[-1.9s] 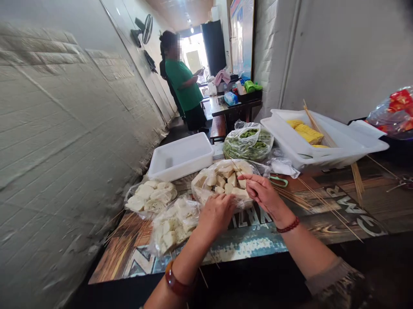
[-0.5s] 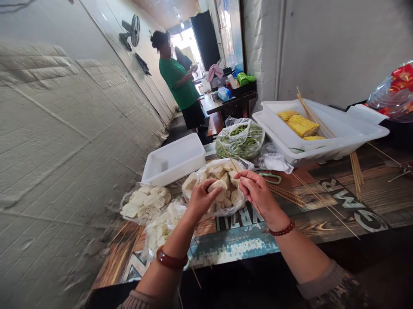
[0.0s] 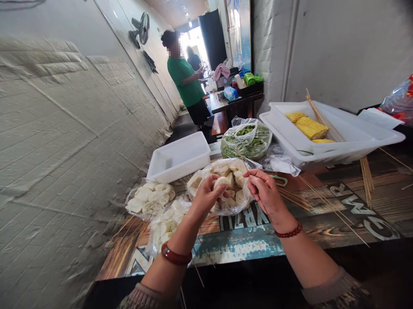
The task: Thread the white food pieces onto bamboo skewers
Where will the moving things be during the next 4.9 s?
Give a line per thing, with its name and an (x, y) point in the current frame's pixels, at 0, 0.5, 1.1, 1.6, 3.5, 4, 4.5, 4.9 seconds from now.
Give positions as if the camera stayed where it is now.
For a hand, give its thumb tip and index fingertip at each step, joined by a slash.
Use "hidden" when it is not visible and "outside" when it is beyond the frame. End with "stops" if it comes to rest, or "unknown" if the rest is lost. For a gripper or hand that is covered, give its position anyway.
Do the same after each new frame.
bamboo skewer: (254, 182) (257, 177) (255, 175) (253, 177) hidden (262, 196) (281, 212) hidden
round white bun slice: (222, 184) (230, 189) (229, 187) (229, 184) (211, 197) (202, 212) (211, 199) (213, 200)
left hand: (226, 183)/(222, 183) (233, 192)/(235, 188) (242, 181)/(240, 184) (225, 180)/(219, 183) (202, 197)/(206, 191) (193, 216)/(198, 201) (203, 197)/(210, 188) (208, 201)/(209, 186)
right hand: (248, 177)/(243, 178) (254, 173)/(250, 173) (253, 173)/(248, 174) (250, 174)/(246, 175) unknown

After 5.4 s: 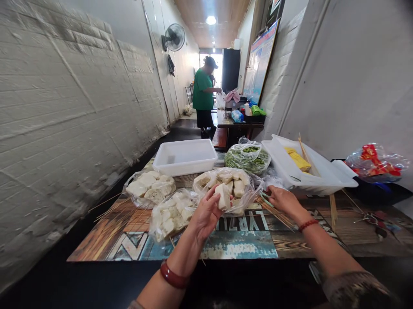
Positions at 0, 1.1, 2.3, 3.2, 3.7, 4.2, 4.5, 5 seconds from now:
bamboo skewer: hidden hidden (282, 238) (236, 202) (239, 189) (249, 215) (245, 226) (235, 233)
round white bun slice: (223, 197) (223, 194) (244, 189) (244, 194) stops
large oval white bun slice: hidden hidden hidden hidden hidden (215, 188) (223, 202) (214, 221)
green-handled scissors: (267, 197) (281, 206) stops
left hand: (223, 193)/(221, 184) (224, 192)/(221, 184) (250, 194)/(249, 187) (203, 181)/(203, 176) (204, 184)/(205, 184) (212, 190)/(212, 184) (221, 204)/(220, 195) (214, 226)/(214, 207)
right hand: (273, 197)/(267, 193) (283, 204)/(276, 195) (267, 232)/(268, 237) (230, 189)/(229, 194) (235, 166)/(233, 168) (245, 197)/(240, 200) (235, 204)/(229, 198) (224, 214)/(222, 218)

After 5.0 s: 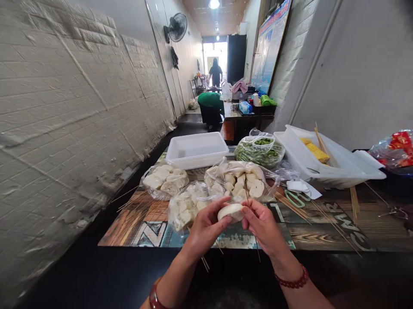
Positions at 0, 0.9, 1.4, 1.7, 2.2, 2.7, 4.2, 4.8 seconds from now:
bamboo skewer: (253, 223) (229, 251) (234, 252) (232, 252) (234, 247) (240, 249) (261, 250) (277, 235)
large oval white bun slice: (231, 212) (204, 207) (207, 206) (205, 209) (210, 213) (219, 222) (246, 213) (268, 196)
left hand: (232, 217)/(230, 198) (201, 206)/(208, 202) (203, 205)/(210, 203) (204, 206)/(211, 203) (210, 212)/(216, 205) (211, 218)/(218, 205) (223, 205)/(222, 191) (245, 191)/(246, 190)
right hand: (241, 205)/(238, 209) (226, 247)/(216, 231) (228, 244)/(219, 229) (227, 243)/(217, 228) (227, 240)/(216, 228) (236, 250)/(224, 237) (249, 225)/(246, 233) (269, 205)/(263, 207)

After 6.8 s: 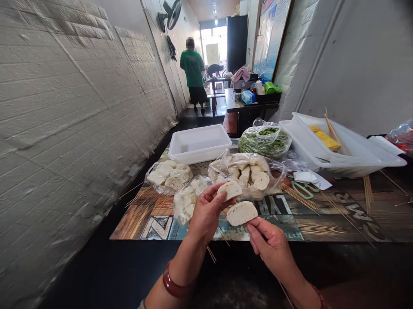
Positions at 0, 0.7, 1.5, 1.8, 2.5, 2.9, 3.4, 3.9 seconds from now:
bamboo skewer: (260, 241) (259, 244) (261, 253) (262, 255) (290, 224) (289, 223) (289, 230) (277, 241)
large oval white bun slice: (242, 214) (242, 217) (242, 225) (239, 225) (276, 195) (275, 195) (276, 199) (262, 214)
medium oval white bun slice: (229, 191) (230, 199) (231, 210) (232, 208) (271, 183) (270, 183) (271, 187) (254, 198)
small white bun slice: hidden hidden hidden hidden hidden hidden (233, 177) (223, 186)
left hand: (228, 192)/(226, 185) (227, 194)/(233, 190) (235, 208)/(239, 203) (237, 206)/(240, 204) (246, 175)/(248, 176) (242, 182)/(245, 180) (234, 173)/(232, 171) (223, 192)/(221, 179)
right hand: (247, 224)/(240, 232) (247, 229)/(244, 240) (246, 236)/(243, 243) (246, 234)/(243, 244) (279, 203)/(274, 207) (279, 202)/(272, 206) (279, 207)/(274, 212) (264, 222)/(262, 233)

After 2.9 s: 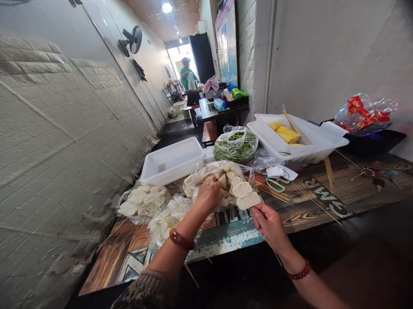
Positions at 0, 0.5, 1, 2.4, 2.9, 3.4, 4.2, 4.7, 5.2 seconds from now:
bamboo skewer: (263, 226) (264, 234) (249, 250) (231, 265) (226, 271) (227, 267) (222, 264) (221, 270) (223, 270)
large oval white bun slice: (248, 201) (249, 204) (234, 225) (218, 246) (211, 251) (212, 246) (208, 244) (209, 253) (212, 254)
medium oval white bun slice: (242, 190) (243, 193) (225, 210) (207, 231) (200, 237) (201, 233) (200, 230) (201, 238) (207, 241)
small white bun slice: hidden (199, 195) (190, 207) (166, 227) (174, 224) (176, 220) (179, 224) (176, 234) (191, 235)
left hand: (219, 194)/(222, 191) (197, 192)/(200, 188) (187, 214)/(189, 199) (161, 230)/(162, 219) (164, 225)/(175, 216) (170, 222)/(176, 213) (174, 226)/(176, 214) (173, 234)/(185, 219) (180, 239)/(193, 227)
right hand: (251, 207)/(248, 212) (252, 213)/(250, 218) (235, 234)/(238, 245) (218, 256)/(219, 264) (212, 258)/(214, 269) (213, 255)/(215, 265) (209, 254)/(215, 267) (208, 260)/(218, 276) (209, 258)/(217, 271)

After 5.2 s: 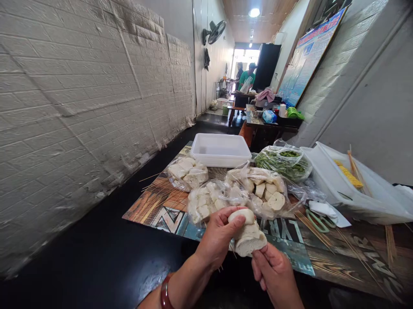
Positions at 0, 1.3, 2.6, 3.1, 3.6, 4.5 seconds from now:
bamboo skewer: (260, 265) (248, 248) (228, 218) (241, 222) (232, 210) (219, 237)
large oval white bun slice: (250, 245) (236, 237) (219, 202) (231, 203) (224, 192) (218, 203)
medium oval white bun slice: (247, 231) (228, 224) (214, 192) (228, 195) (220, 185) hidden
small white bun slice: (241, 217) (221, 213) hidden (224, 188) hidden hidden
right hand: (252, 247)/(248, 262) (244, 245)/(238, 252) (222, 208)/(221, 214) (233, 211)/(231, 217) (225, 199)/(226, 206) (214, 232)/(211, 228)

